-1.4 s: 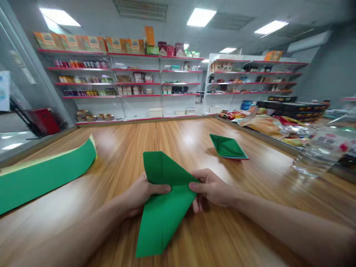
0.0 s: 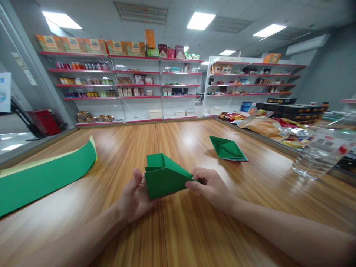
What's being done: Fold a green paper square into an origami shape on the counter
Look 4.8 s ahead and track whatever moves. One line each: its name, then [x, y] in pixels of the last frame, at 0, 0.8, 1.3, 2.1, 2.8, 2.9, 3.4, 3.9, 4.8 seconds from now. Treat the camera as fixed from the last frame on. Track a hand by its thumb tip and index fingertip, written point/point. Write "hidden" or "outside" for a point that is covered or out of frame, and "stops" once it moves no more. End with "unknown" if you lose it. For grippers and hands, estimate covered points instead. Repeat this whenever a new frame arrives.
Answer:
green folded paper sheet: [166, 178] [166, 180] [162, 174] [164, 168] [184, 167] [186, 165] [182, 169] [191, 177] [192, 178]
left hand: [138, 166]/[170, 168] [163, 176]/[167, 175] [175, 176]/[176, 176] [179, 179]/[180, 182] [179, 179]/[179, 198] [175, 177]/[174, 197] [168, 167]/[166, 191] [171, 169]/[168, 194] [169, 167]/[168, 192]
right hand: [185, 184]/[196, 191] [185, 181]/[189, 192] [175, 198]/[181, 220] [174, 214]/[196, 227] [191, 172]/[190, 196] [191, 170]/[191, 195] [185, 181]/[186, 210] [181, 195]/[178, 222] [179, 193]/[182, 213]

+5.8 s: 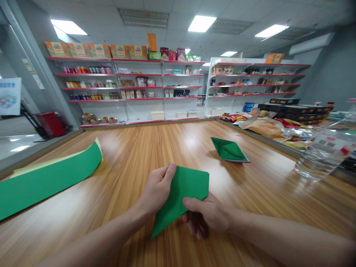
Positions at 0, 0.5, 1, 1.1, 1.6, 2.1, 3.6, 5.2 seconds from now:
green folded paper sheet: [181, 193] [179, 193] [187, 167] [186, 165] [184, 167] [186, 164] [168, 198] [169, 188]
left hand: [177, 165]/[172, 184] [173, 163]/[179, 179] [178, 175]/[182, 179] [179, 177]/[182, 180] [185, 187]/[187, 186] [187, 191]/[191, 195] [165, 171]/[164, 165] [145, 160]/[149, 162]
right hand: [182, 197]/[185, 220] [182, 197]/[187, 217] [188, 174]/[192, 187] [188, 174]/[193, 182] [190, 173]/[192, 176] [192, 170]/[193, 171] [191, 189]/[180, 183] outside/[159, 257]

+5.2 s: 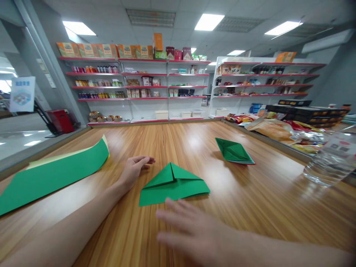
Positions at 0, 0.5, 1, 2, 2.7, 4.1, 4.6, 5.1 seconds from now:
left hand: [150, 157]/[153, 159] [154, 161]/[157, 162] [158, 164]/[162, 165] [164, 181]/[168, 182] [168, 203]/[182, 176] [168, 196]/[178, 181] stops

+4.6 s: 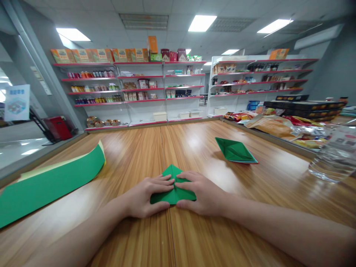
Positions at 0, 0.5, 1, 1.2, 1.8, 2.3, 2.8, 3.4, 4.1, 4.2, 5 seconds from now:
green folded paper sheet: [173, 188] [173, 189] [173, 189] [174, 189] [174, 186] [171, 183] [170, 185] [164, 181] [158, 202] [158, 204] [161, 216]
left hand: [168, 209]/[179, 188] [167, 207]/[178, 188] [168, 209]/[179, 184] [169, 209]/[179, 182] [172, 205]/[178, 189] [172, 204]/[166, 196] [161, 189]/[168, 191] [147, 167]/[140, 151] [158, 173]/[159, 181] [161, 180]/[162, 181] [163, 221]/[172, 176]
right hand: [179, 207]/[174, 188] [179, 208]/[174, 188] [179, 208]/[173, 187] [179, 208]/[173, 188] [178, 203]/[173, 189] [178, 196]/[174, 196] [180, 196]/[172, 192] [183, 231]/[167, 210] [178, 219]/[167, 197] [178, 226]/[166, 202] [181, 187]/[180, 182]

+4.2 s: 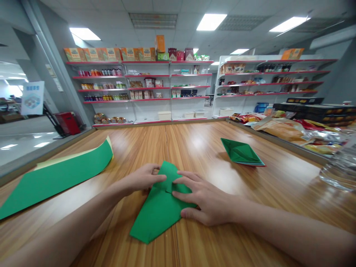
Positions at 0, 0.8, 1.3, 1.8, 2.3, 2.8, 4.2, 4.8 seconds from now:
green folded paper sheet: [164, 199] [166, 210] [173, 211] [174, 208] [174, 207] [173, 206] [177, 208] [178, 199]
left hand: [167, 176]/[168, 177] [169, 215]/[178, 173] [171, 209]/[172, 179] [179, 208]/[170, 183] [155, 194]/[159, 181] [153, 195]/[152, 183] [174, 202]/[167, 187] [157, 191]/[154, 181]
right hand: [184, 220]/[171, 197] [187, 184]/[185, 179] [180, 205]/[178, 179] [181, 202]/[182, 185] [184, 196]/[187, 185] [183, 195]/[186, 185] [185, 194]/[188, 185] [186, 187]/[191, 180]

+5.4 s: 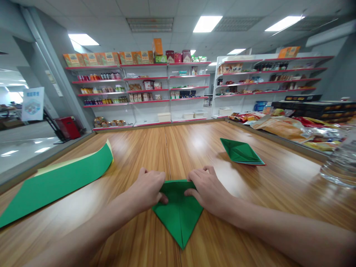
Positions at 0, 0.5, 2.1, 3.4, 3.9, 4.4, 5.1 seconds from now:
green folded paper sheet: [179, 205] [181, 189] [199, 205] [207, 215] stops
left hand: [166, 198]/[161, 190] [184, 212]/[183, 206] [186, 214]/[193, 198] [197, 216]/[191, 185] [202, 217]/[191, 184] [206, 213]/[191, 182] [203, 207]/[189, 183]
right hand: [185, 190]/[191, 186] [189, 185]/[195, 182] [199, 164]/[185, 164] unknown

